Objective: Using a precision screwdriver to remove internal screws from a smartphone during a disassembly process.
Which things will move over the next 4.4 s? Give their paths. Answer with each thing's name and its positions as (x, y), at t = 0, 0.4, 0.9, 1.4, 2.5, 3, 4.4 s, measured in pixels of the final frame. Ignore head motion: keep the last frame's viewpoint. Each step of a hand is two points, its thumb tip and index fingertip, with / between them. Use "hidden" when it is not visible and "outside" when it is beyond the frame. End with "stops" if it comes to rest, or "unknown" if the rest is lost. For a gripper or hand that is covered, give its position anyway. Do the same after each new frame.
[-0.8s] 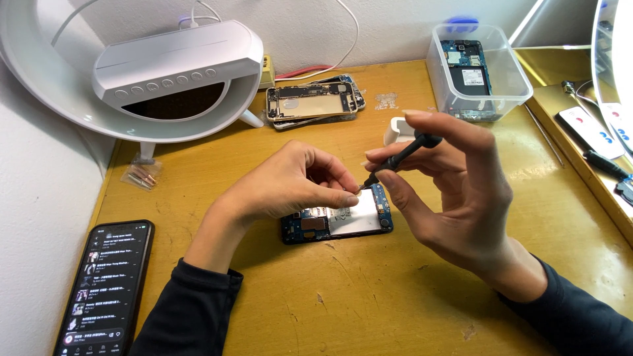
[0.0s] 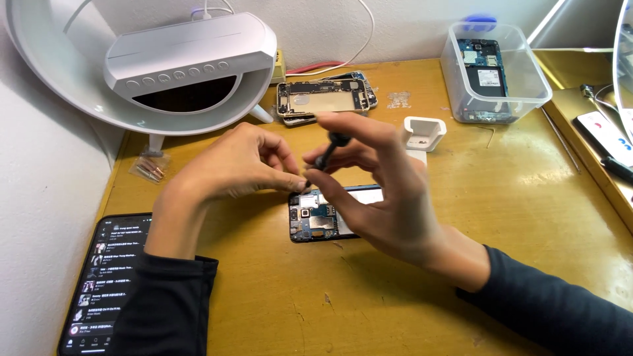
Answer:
black precision screwdriver: (324, 158) (311, 154) (305, 156) (282, 163) (279, 158) (283, 160) (275, 157)
left hand: (303, 190)/(293, 183) (296, 186)/(284, 181) (301, 190)/(283, 178) (298, 191)/(273, 174) (308, 192)/(273, 187) (306, 192)/(256, 163) (302, 190)/(269, 173)
right hand: (308, 176)/(328, 123) (296, 174)/(311, 122) (292, 175)/(304, 123) (262, 157)/(267, 134) (279, 143)/(257, 111) (264, 159)/(262, 131) (283, 136)/(245, 103)

